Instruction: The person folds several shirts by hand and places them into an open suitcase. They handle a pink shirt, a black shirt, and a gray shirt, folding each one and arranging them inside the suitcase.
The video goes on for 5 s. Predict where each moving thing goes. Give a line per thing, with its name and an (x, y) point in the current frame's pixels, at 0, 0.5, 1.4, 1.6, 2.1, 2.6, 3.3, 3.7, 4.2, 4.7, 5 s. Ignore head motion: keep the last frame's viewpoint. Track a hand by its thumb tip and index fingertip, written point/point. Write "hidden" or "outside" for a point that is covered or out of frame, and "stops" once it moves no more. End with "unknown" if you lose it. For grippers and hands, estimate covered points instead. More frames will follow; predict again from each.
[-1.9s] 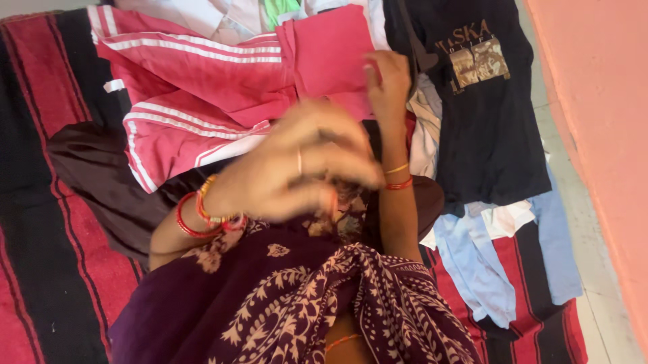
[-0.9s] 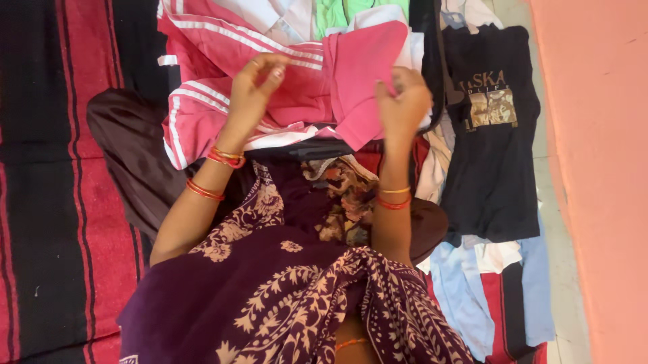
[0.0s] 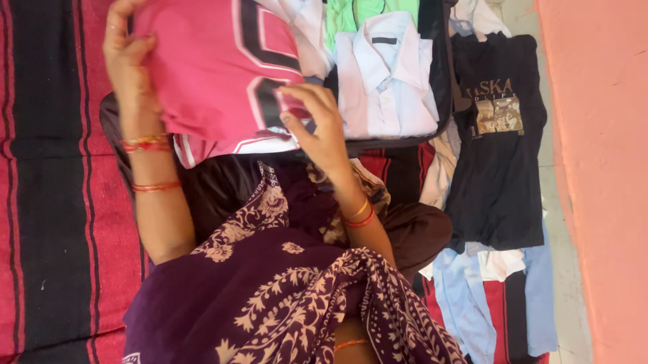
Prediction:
pink jersey with white stripes and numbers: (223, 71) (234, 74) (244, 81) (243, 80) (305, 53) (287, 72) (281, 64) (283, 76) (275, 80) (277, 75) (278, 72)
left hand: (158, 47)/(144, 4) (189, 63)/(178, 20) (212, 97)/(170, 48) (210, 99)/(174, 51) (236, 19)/outside outside (208, 20)/(209, 5) (270, 95)/(279, 36) (249, 130)/(274, 53) (248, 123)/(270, 47) (253, 121)/(273, 46)
right hand: (283, 117)/(283, 89) (292, 123)/(305, 92) (295, 84)/(302, 69) (290, 86)/(293, 61) (381, 23)/outside (303, 126)/(272, 123) (304, 126)/(288, 110) (309, 118)/(310, 77) (302, 144)/(295, 84) (306, 136)/(297, 94) (339, 128)/(335, 102)

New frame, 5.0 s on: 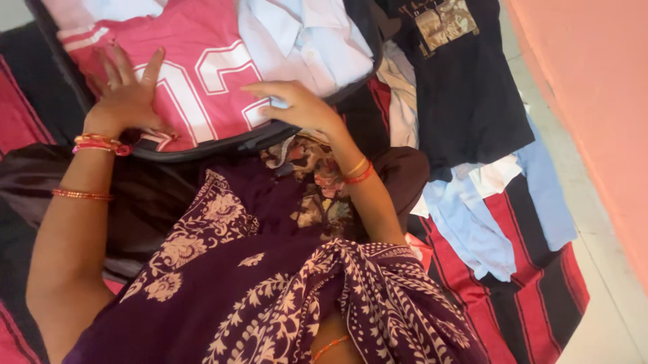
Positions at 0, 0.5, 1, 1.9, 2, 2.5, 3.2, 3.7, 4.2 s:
black Alaska T-shirt: (461, 66) (461, 66) (472, 70) (471, 65) (469, 64) (472, 76) (434, 98) (444, 96) (413, 12)
left hand: (175, 138)/(158, 48) (306, 100)/(317, 78) (356, 125)/(363, 102) (353, 121)/(361, 95) (351, 121)/(359, 94) (348, 118)/(355, 91) (352, 110)/(348, 75) (390, 25)/(401, 6) unknown
right hand: (261, 113)/(244, 87) (434, 61)/(445, 56) (404, 57)/(425, 38) (392, 58)/(419, 32) (392, 58)/(411, 37) (483, 37)/(473, 40) (353, 61)/(348, 59) (384, 53)/outside (460, 44)/(478, 20)

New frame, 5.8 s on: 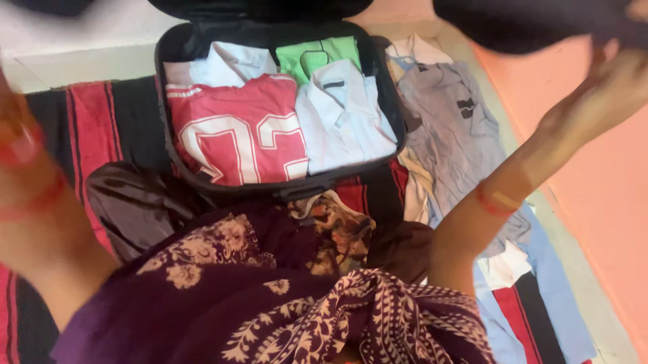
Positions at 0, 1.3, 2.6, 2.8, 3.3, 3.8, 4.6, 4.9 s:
black Alaska T-shirt: (516, 20) (297, 113) (292, 100) (281, 109) (276, 125) (275, 126) (268, 126) (274, 123)
left hand: (87, 6)/outside (176, 200)/(180, 193) (143, 141)/(127, 133) (104, 133)/(80, 125) (158, 153)/(136, 138) (198, 136)/(188, 119) (181, 122)/(163, 95) (156, 114)/(137, 106)
right hand: (644, 25)/(632, 13) (476, 153)/(480, 150) (463, 142)/(461, 139) (481, 154)/(477, 153) (434, 149)/(434, 141) (405, 153)/(412, 147) (411, 130)/(425, 112) (418, 128)/(427, 116)

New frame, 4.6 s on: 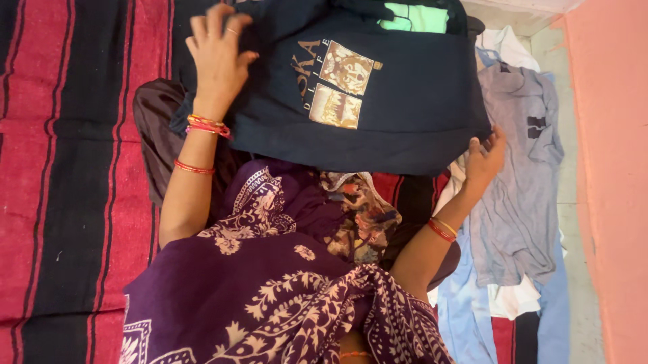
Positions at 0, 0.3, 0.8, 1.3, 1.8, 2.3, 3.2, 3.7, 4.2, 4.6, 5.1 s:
black Alaska T-shirt: (334, 91) (342, 90) (342, 86) (348, 91) (348, 87) (344, 87) (357, 90) (355, 80) (359, 86) (352, 85) (346, 85)
left hand: (254, 59)/(246, 25) (231, 43)/(215, 29) (260, 49)/(254, 44) (303, 153)/(314, 124) outside unknown
right hand: (474, 140)/(496, 126) (484, 141)/(499, 131) (485, 141)/(495, 132) (488, 145)/(497, 136) (432, 113)/(434, 107) (428, 111)/(430, 107) (342, 19)/(351, 9) outside outside (283, 90)/(288, 89) (258, 66)/(284, 41)

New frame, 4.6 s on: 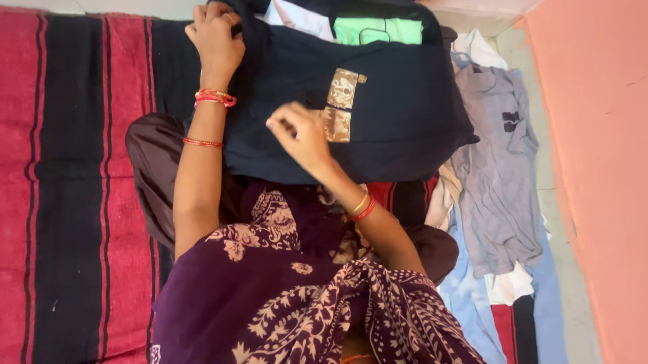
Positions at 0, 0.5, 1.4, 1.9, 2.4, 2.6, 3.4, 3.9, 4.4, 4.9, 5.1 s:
black Alaska T-shirt: (332, 107) (326, 107) (328, 106) (318, 118) (323, 120) (321, 119) (323, 122) (316, 128) (314, 133) stops
left hand: (237, 35)/(238, 22) (257, 24)/(240, 38) (225, 13)/(209, 14) (220, 52)/(201, 47) (213, 40)/(207, 47) (213, 34)/(206, 42) (253, 66)/(252, 51) (209, 98)/(211, 80) (203, 130)/(209, 122) (330, 140)/(330, 123) (339, 147)/(343, 130)
right hand: (267, 122)/(272, 121) (239, 101)/(262, 74) (273, 141)/(272, 127) (434, 132)/(433, 129) (466, 87)/(467, 75) (453, 68)/(451, 54) (482, 95)/(488, 87) (474, 132)/(478, 124) (479, 159)/(475, 144) (464, 147)/(472, 138) (461, 150)/(470, 143)

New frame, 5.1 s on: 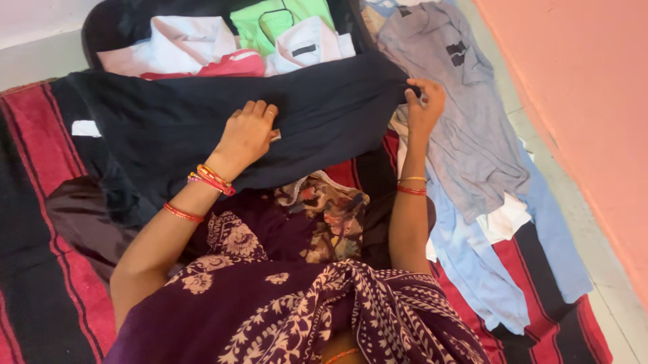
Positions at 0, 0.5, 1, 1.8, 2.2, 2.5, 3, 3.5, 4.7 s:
left hand: (276, 133)/(273, 115) (262, 126)/(267, 121) (263, 128)/(266, 120) (258, 122)/(264, 114) (270, 128)/(264, 130) (271, 130)/(265, 130) (275, 128)/(270, 128) (393, 155)/(413, 102) (393, 147)/(401, 107)
right hand: (406, 93)/(412, 83) (415, 91)/(420, 82) (405, 100)/(410, 85) (425, 88)/(432, 78) (415, 108)/(411, 112) (395, 108)/(378, 123) (431, 121)/(438, 114) (464, 116)/(477, 108) (409, 94)/(410, 80)

